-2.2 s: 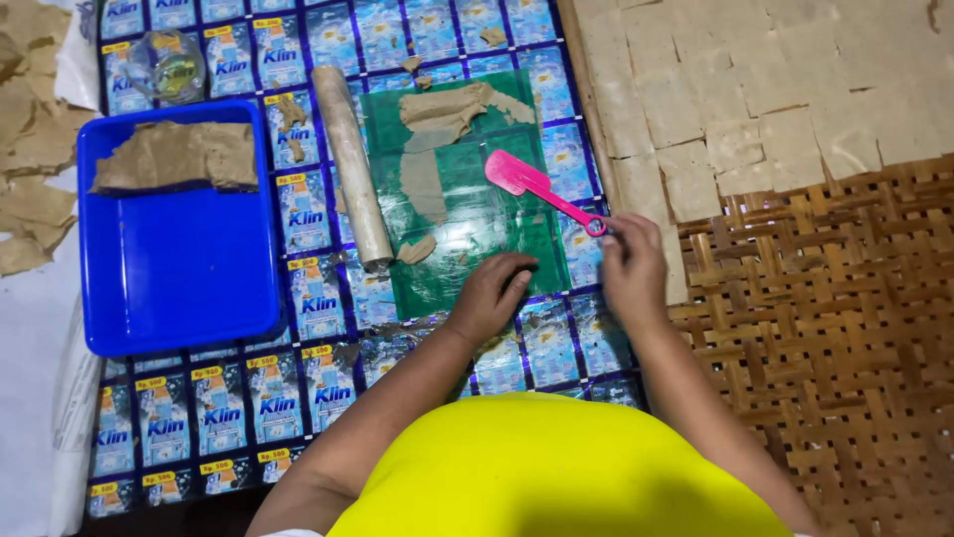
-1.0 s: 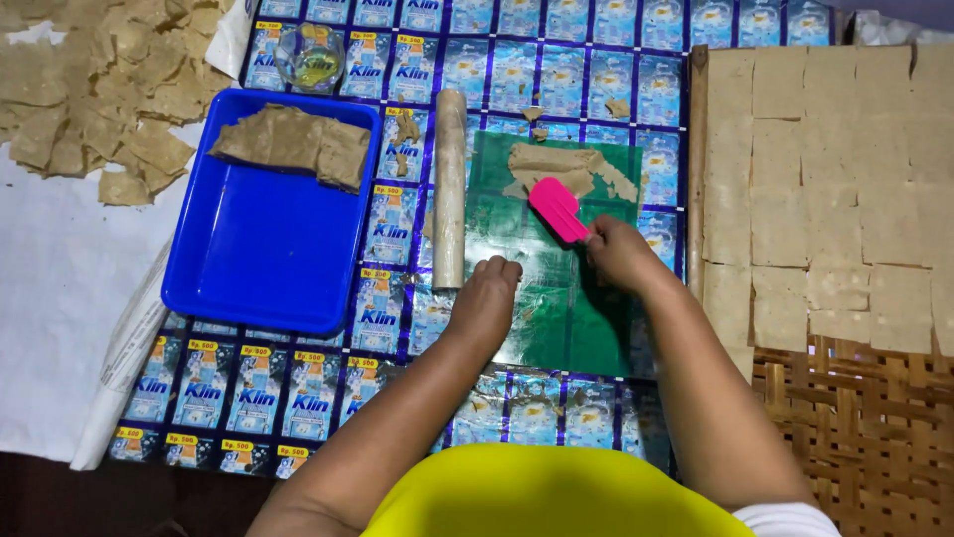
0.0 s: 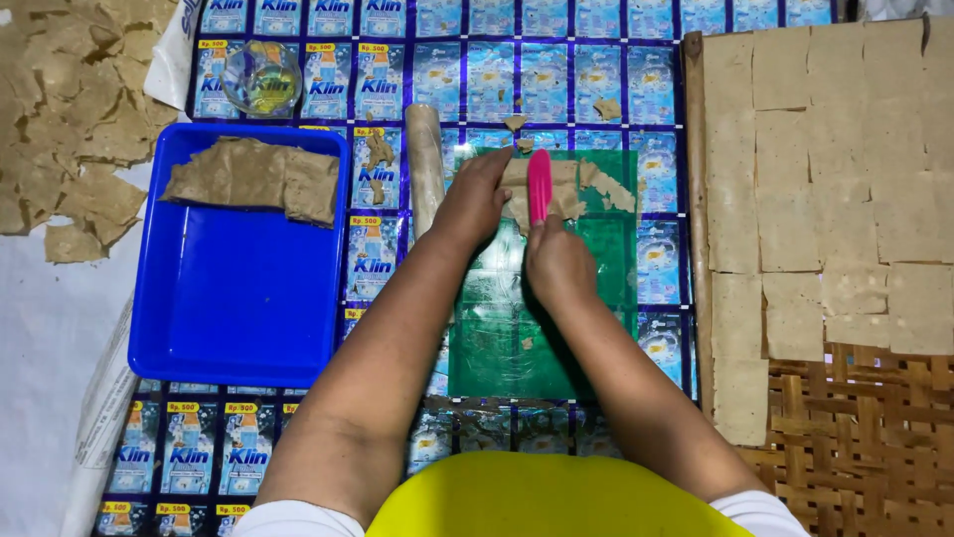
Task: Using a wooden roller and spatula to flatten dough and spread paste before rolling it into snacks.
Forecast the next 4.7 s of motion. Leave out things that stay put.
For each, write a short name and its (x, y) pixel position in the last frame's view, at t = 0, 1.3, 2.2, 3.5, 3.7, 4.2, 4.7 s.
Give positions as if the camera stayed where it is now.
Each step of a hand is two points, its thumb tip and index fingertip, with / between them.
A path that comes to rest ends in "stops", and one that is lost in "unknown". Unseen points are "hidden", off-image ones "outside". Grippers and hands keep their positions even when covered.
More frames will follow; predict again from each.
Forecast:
wooden rolling pin: (428, 197) (428, 197) (428, 197) (441, 200) (469, 196) (541, 212) (539, 214)
pink plastic spatula: (540, 206) (670, 178) (669, 202) stops
thin tan dough sheet: (559, 188) (560, 185) (546, 191) (541, 214) (541, 214) (540, 223) (540, 229)
left hand: (507, 192)/(511, 148) (555, 227)/(522, 158) (529, 189)/(536, 177) (432, 270)/(410, 219) (441, 267)/(432, 204) (510, 242)/(526, 195) (506, 173)/(493, 181)
right hand: (539, 227)/(542, 240) (618, 191)/(626, 168) (557, 200)/(567, 185) (586, 220)/(578, 201) (571, 186)/(577, 149) (573, 177)/(599, 190) (580, 177)/(595, 195)

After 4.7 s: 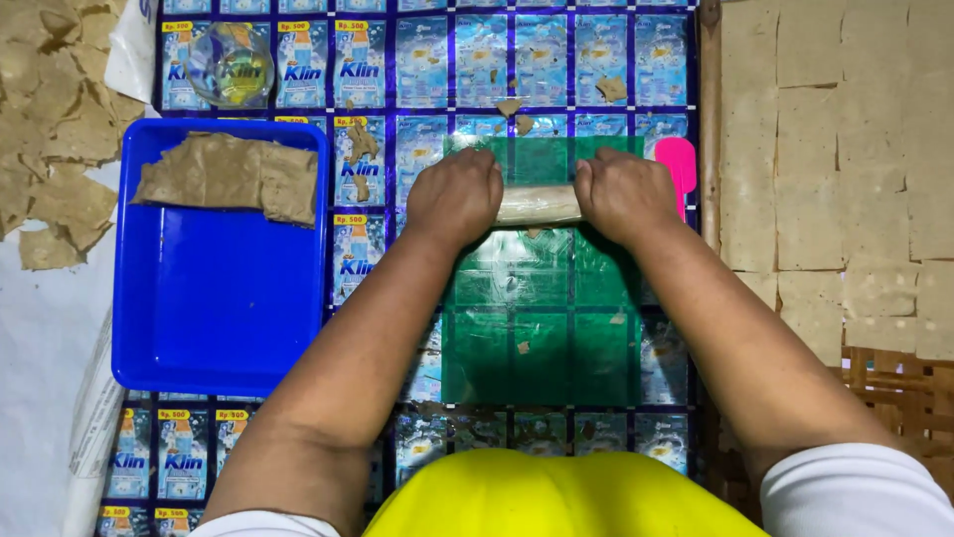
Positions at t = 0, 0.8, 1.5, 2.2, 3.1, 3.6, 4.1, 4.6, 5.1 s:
wooden rolling pin: (538, 206) (537, 202) (535, 244) (537, 210) (533, 257) (526, 287) (538, 228) (539, 194) (533, 233)
left hand: (498, 168)/(485, 175) (490, 170)/(491, 124) (494, 231)/(479, 187) (487, 160)/(472, 113) (495, 250)/(482, 208) (498, 316)/(487, 265) (498, 194)/(483, 157) (493, 123)/(465, 78) (493, 211)/(480, 174)
right hand: (580, 170)/(597, 188) (577, 168)/(579, 126) (566, 239)/(607, 184) (573, 160)/(590, 113) (570, 251)/(604, 198) (567, 325)/(608, 269) (578, 200)/(611, 157) (574, 128)/(602, 75) (572, 211)/(583, 169)

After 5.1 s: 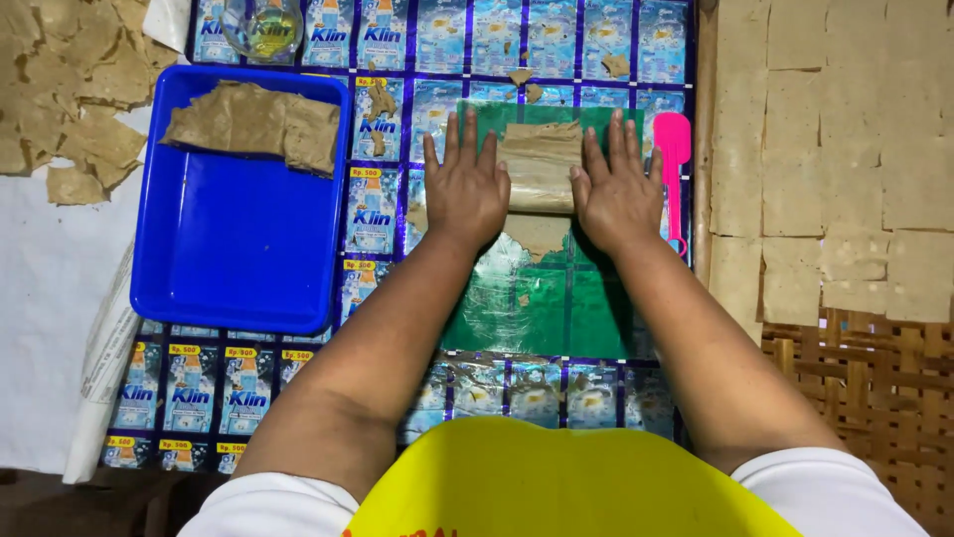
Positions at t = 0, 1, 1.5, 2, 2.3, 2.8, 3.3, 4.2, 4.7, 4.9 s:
wooden rolling pin: (538, 192) (537, 232) (530, 264) (533, 240) (530, 259) (531, 238) (529, 267) (530, 230) (538, 181) (535, 204)
thin tan dough sheet: (540, 191) (542, 191) (536, 197) (542, 185) (538, 191) (535, 191) (537, 198) (540, 190) (533, 206) (533, 223)
left hand: (502, 165)/(491, 133) (498, 256)/(488, 206) (482, 273)/(488, 231) (508, 214)/(495, 177) (496, 259)/(489, 213) (493, 211)/(483, 172) (490, 274)/(481, 230) (500, 210)/(486, 172) (499, 107)/(475, 67) (496, 161)/(486, 117)
right hand: (576, 169)/(588, 132) (582, 259)/(600, 202) (581, 287)/(589, 236) (567, 228)/(602, 187) (560, 271)/(599, 219) (566, 212)/(592, 169) (563, 276)/(600, 227) (568, 216)/(593, 176) (578, 101)/(608, 54) (572, 152)/(593, 108)

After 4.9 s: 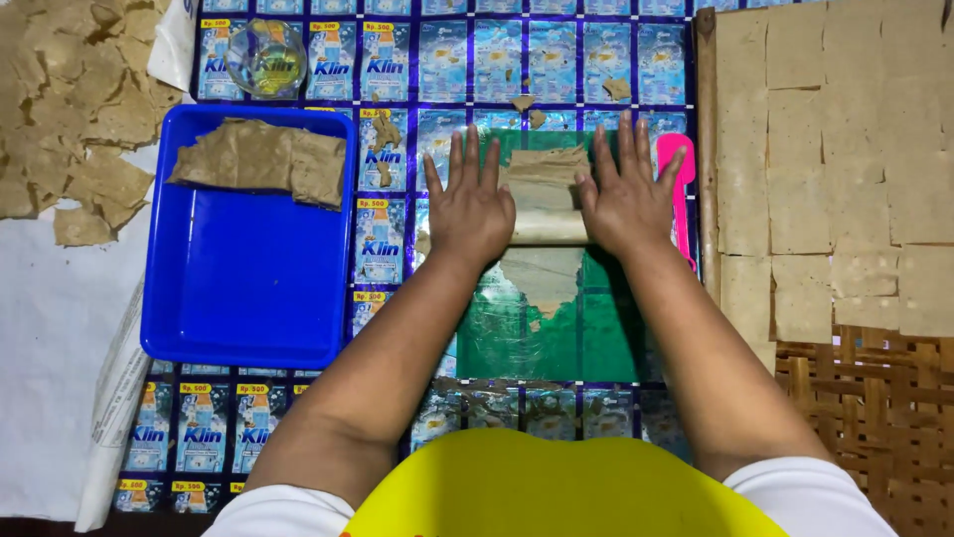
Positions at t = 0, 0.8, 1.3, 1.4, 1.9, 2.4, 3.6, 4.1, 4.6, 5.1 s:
wooden rolling pin: (546, 228) (553, 319) (551, 240) (548, 219) (550, 194) (522, 236) (436, 215) (434, 212) (434, 216) (441, 216)
pink plastic spatula: (680, 192) (680, 192) (680, 192) (680, 192) (680, 192) (648, 190) (621, 190) (574, 189) (594, 214) (637, 282)
thin tan dough sheet: (544, 248) (553, 241) (551, 220) (550, 242) (545, 233) stops
left hand: (506, 188)/(493, 145) (500, 354)/(500, 306) (521, 222)/(502, 178) (521, 186)/(501, 147) (523, 131)/(498, 96) (500, 275)/(472, 248) (450, 290)/(468, 261) stops
right hand: (581, 176)/(600, 132) (606, 345)/(617, 303) (577, 228)/(608, 181) (576, 195)/(604, 150) (634, 110)/(644, 73) (655, 216)/(672, 197) (630, 193)/(630, 195) (581, 197)/(581, 196) (602, 226)/(601, 221) (646, 293)/(645, 291)

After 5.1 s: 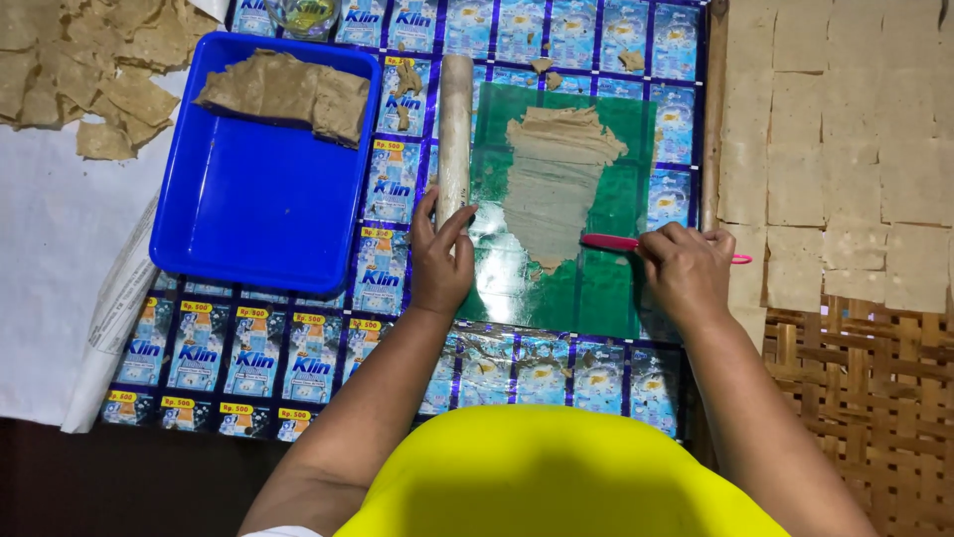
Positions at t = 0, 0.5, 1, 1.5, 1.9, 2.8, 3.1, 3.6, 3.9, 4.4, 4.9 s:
pink plastic spatula: (638, 246) (603, 241) (581, 229) (624, 284) (539, 275) (594, 270) (590, 268) (590, 237) (594, 209) (577, 243) (544, 260)
left hand: (460, 233)/(478, 206) (461, 232)/(478, 205) (460, 233)/(478, 207) (463, 232)/(479, 207) (497, 243)/(496, 219) (485, 242)/(497, 234) (486, 242)/(497, 233) (492, 240)/(504, 230) (503, 241)/(504, 235) (523, 246)/(520, 222) (512, 232)/(512, 229)
right hand: (646, 255)/(645, 253) (610, 247)/(608, 248) (586, 241)/(587, 235) (625, 292)/(630, 307) (547, 293)/(551, 289) (593, 280)/(602, 289) (586, 278)/(597, 282) (586, 247)/(598, 249) (589, 219)/(599, 221) (574, 252)/(587, 253) (539, 272)/(553, 268)

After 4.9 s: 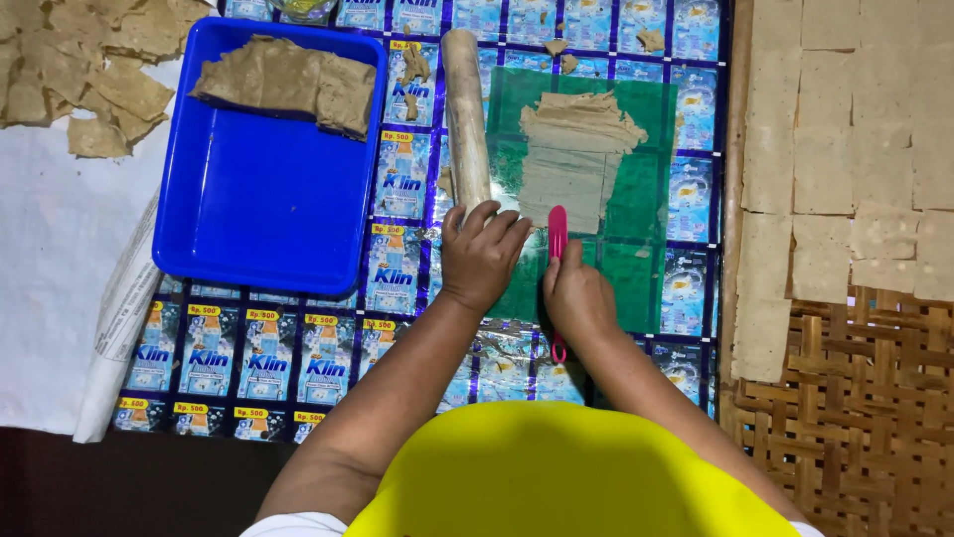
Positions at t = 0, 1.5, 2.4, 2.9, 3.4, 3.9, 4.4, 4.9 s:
pink plastic spatula: (558, 252) (651, 244) (643, 106) (633, 227) (636, 219) (645, 184) stops
right hand: (554, 265)/(567, 261) (669, 271)/(654, 240) (672, 105)/(651, 106) (644, 236)/(646, 247) (647, 230)/(659, 237) (652, 194)/(664, 202) (647, 201)/(657, 207) (647, 189)/(656, 199)

